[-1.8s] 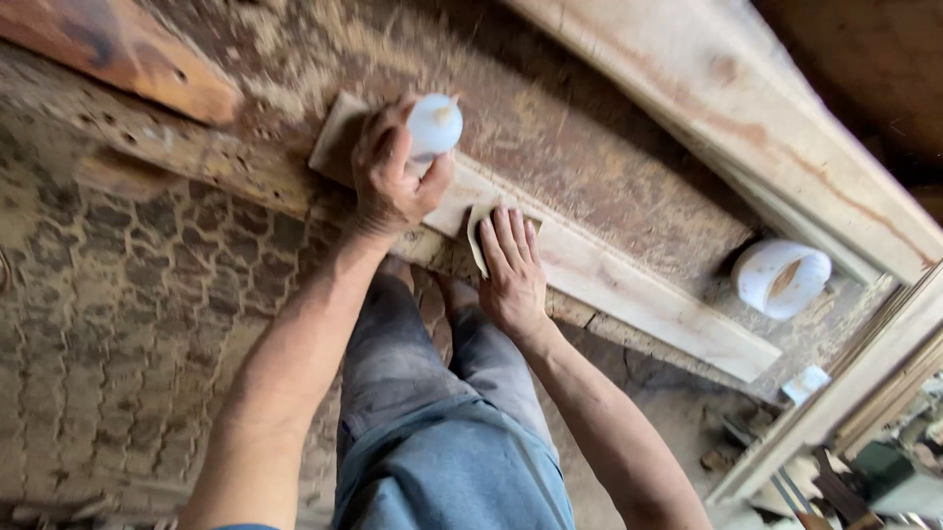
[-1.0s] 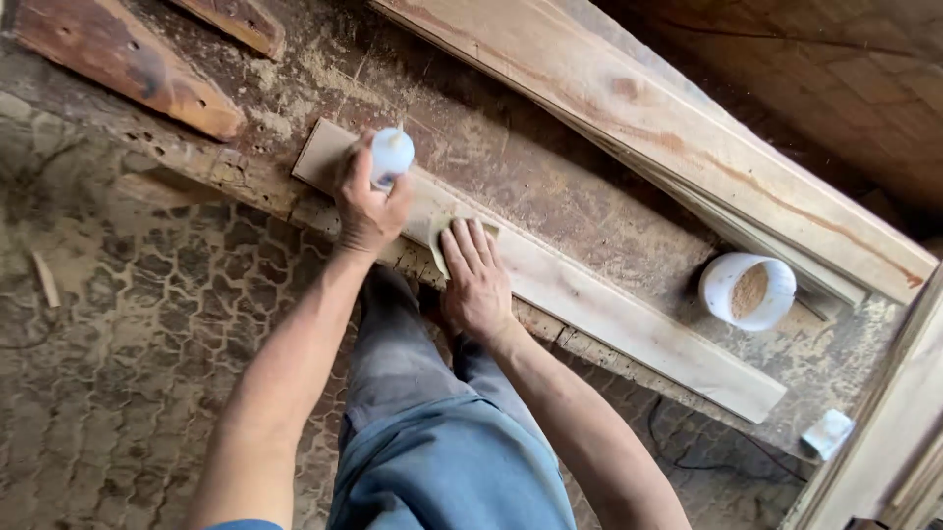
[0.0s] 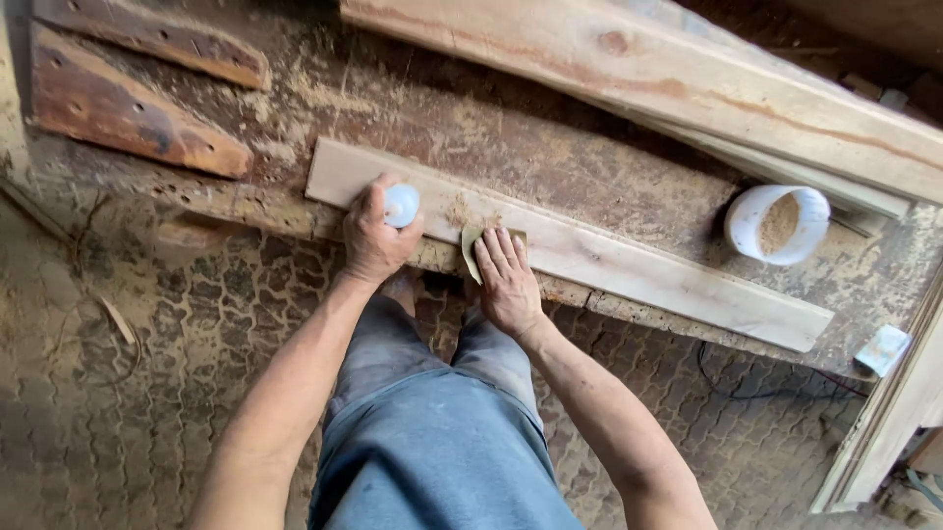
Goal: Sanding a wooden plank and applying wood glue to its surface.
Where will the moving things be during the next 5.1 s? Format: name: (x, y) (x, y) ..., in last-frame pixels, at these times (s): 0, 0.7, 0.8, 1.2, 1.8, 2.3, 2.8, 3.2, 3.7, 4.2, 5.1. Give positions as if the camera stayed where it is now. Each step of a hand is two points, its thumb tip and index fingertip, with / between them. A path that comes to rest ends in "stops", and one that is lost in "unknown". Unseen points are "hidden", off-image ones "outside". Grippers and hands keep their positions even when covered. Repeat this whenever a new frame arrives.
small white glue bottle with nozzle: (398, 206) (388, 200) (387, 198) (385, 196) (356, 228) (382, 267) (461, 289) (567, 294) (578, 288) (542, 297) (544, 296)
folded olive-green sandpaper: (491, 250) (455, 210) (431, 241) (520, 240) (499, 253) (467, 241) (551, 270) (710, 302) stops
left hand: (421, 210)/(396, 177) (410, 207)/(390, 182) (409, 203)/(389, 178) (403, 204)/(384, 175) (373, 239)/(357, 216) (405, 289)/(379, 260) (478, 308)/(459, 281) (574, 307)/(553, 300) (586, 303)/(568, 296) (555, 310)/(530, 305) (561, 312)/(542, 296)
right hand: (476, 279)/(481, 240) (464, 238)/(440, 193) (451, 261)/(416, 218) (513, 259)/(511, 226) (487, 279)/(484, 239) (458, 268)/(457, 228) (569, 292)/(543, 252) (679, 319)/(706, 290) (789, 264)/(807, 250) (762, 233)/(763, 240) (691, 325)/(734, 304)

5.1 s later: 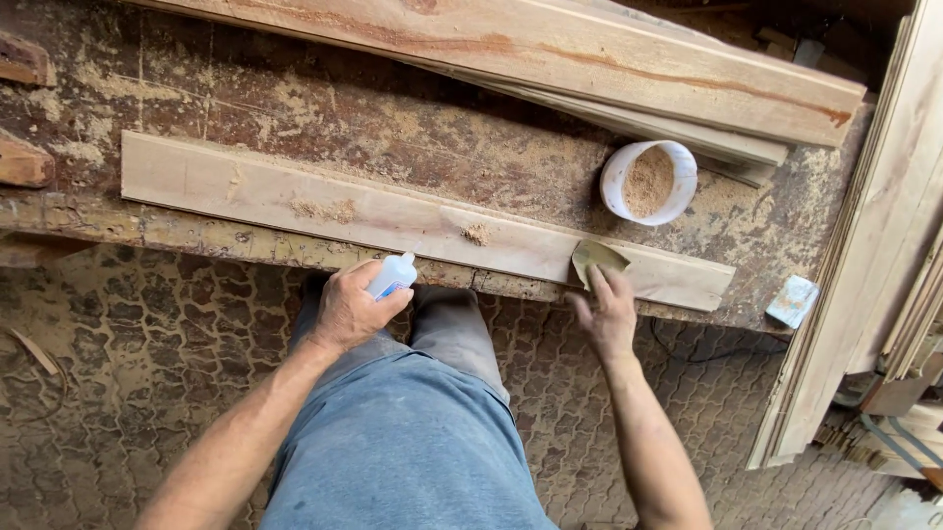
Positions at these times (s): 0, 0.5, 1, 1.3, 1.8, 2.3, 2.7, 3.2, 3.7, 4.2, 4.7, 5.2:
small white glue bottle with nozzle: (390, 277) (391, 273) (403, 221) (400, 220) (366, 235) (427, 275) (442, 276) (447, 271) (432, 288) (284, 314) (188, 292) (292, 257)
folded olive-green sandpaper: (597, 264) (478, 244) (472, 246) (460, 254) (507, 267) (500, 265) (574, 272) (575, 270) (578, 268) (399, 231) (348, 225) (410, 255)
left hand: (408, 292)/(392, 277) (410, 286)/(398, 260) (416, 237)/(415, 207) (408, 233)/(407, 204) (382, 251)/(378, 219) (437, 284)/(423, 275) (453, 284)/(432, 286) (457, 280)/(443, 284) (440, 301)/(424, 292) (295, 325)/(295, 312) (200, 303)/(201, 287) (296, 266)/(287, 272)
right hand: (574, 291)/(607, 263) (475, 270)/(465, 231) (472, 269)/(467, 230) (477, 282)/(443, 241) (515, 287)/(486, 249) (511, 291)/(491, 249) (562, 292)/(568, 257) (562, 290)/(568, 256) (567, 291)/(571, 256) (412, 252)/(379, 214) (348, 256)/(323, 212) (394, 275)/(394, 239)

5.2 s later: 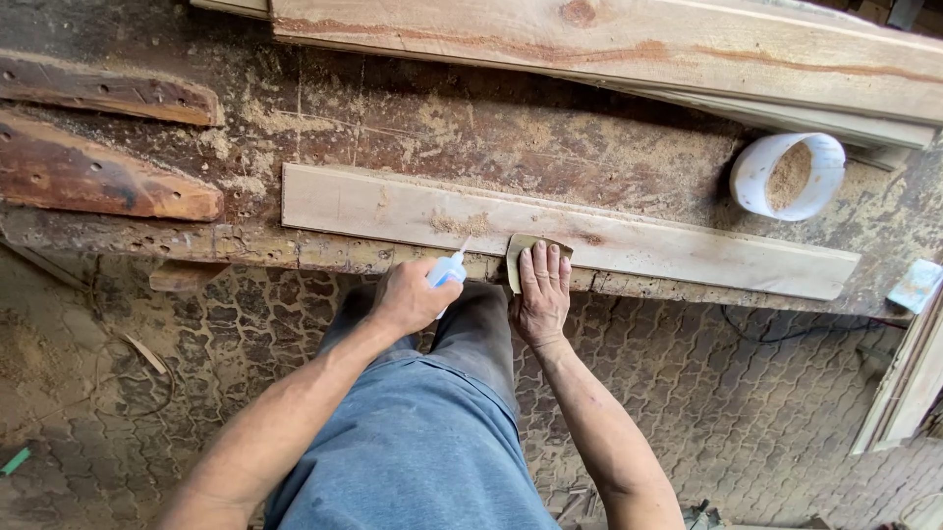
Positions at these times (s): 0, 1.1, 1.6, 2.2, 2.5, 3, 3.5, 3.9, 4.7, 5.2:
small white glue bottle with nozzle: (446, 274) (419, 269) (384, 263) (437, 281) (580, 297) (820, 315) (837, 305) (823, 301) (753, 310) (693, 275)
folded olive-green sandpaper: (535, 261) (535, 259) (539, 256) (536, 265) (673, 274) (886, 293) (892, 291) (895, 280) (902, 272) (902, 272)
left hand: (454, 283)/(439, 288) (430, 277)/(413, 287) (392, 270)/(383, 272) (445, 300)/(443, 265) (587, 316)/(584, 284) (825, 327)/(809, 313) (844, 316)/(821, 310) (832, 313)/(807, 310) (767, 328)/(750, 302) (706, 290)/(695, 265)
right hand: (524, 283)/(528, 248) (518, 279)/(527, 247) (519, 275)/(529, 244) (533, 294)/(535, 255) (670, 298)/(675, 263) (866, 302)/(886, 280) (868, 301)/(903, 281) (869, 290)/(900, 268) (818, 207)/(815, 202) (795, 187)/(796, 195)

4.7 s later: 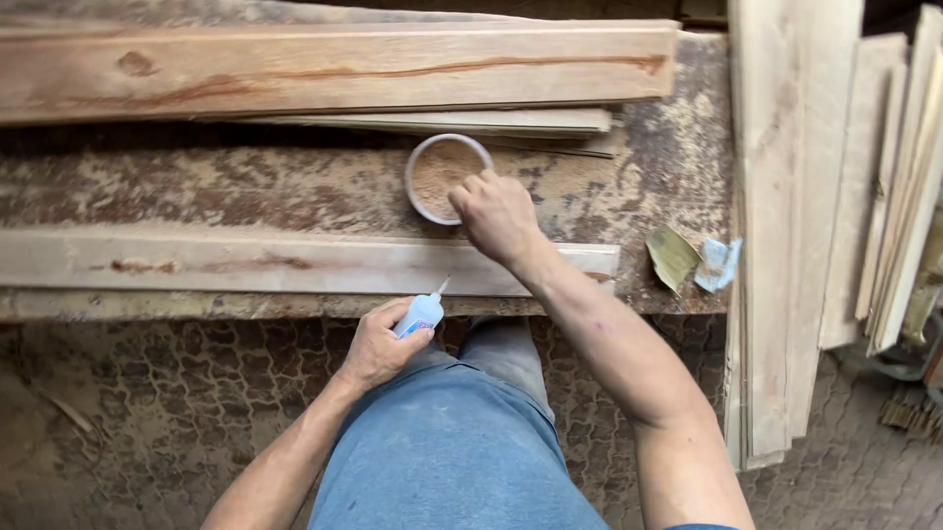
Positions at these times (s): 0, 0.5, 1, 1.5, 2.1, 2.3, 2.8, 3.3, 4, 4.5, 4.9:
small white glue bottle with nozzle: (420, 315) (341, 283) (478, 315) (521, 285) (513, 282) (514, 285) (513, 278) (513, 280) (510, 275) (515, 280) (573, 303)
folded olive-green sandpaper: (672, 258) (672, 258) (672, 258) (669, 267) (592, 288) (594, 293) (595, 272) (597, 254) (612, 265) (623, 270) (669, 280)
left hand: (428, 332)/(427, 307) (352, 297)/(350, 273) (490, 326)/(479, 298) (531, 296)/(524, 271) (524, 295)/(513, 266) (523, 297)/(514, 269) (523, 293)/(514, 265) (522, 296)/(512, 268) (519, 288)/(511, 258) (524, 296)/(515, 265) (579, 312)/(570, 298)
right hand: (459, 200)/(460, 195) (454, 182)/(463, 190) (602, 289)/(601, 283) (654, 275)/(689, 258) (598, 308)/(587, 277) (605, 307)/(584, 279) (594, 290)/(592, 261) (595, 285)/(591, 254) (616, 283)/(606, 256) (614, 286)/(617, 259) (655, 285)/(661, 260)

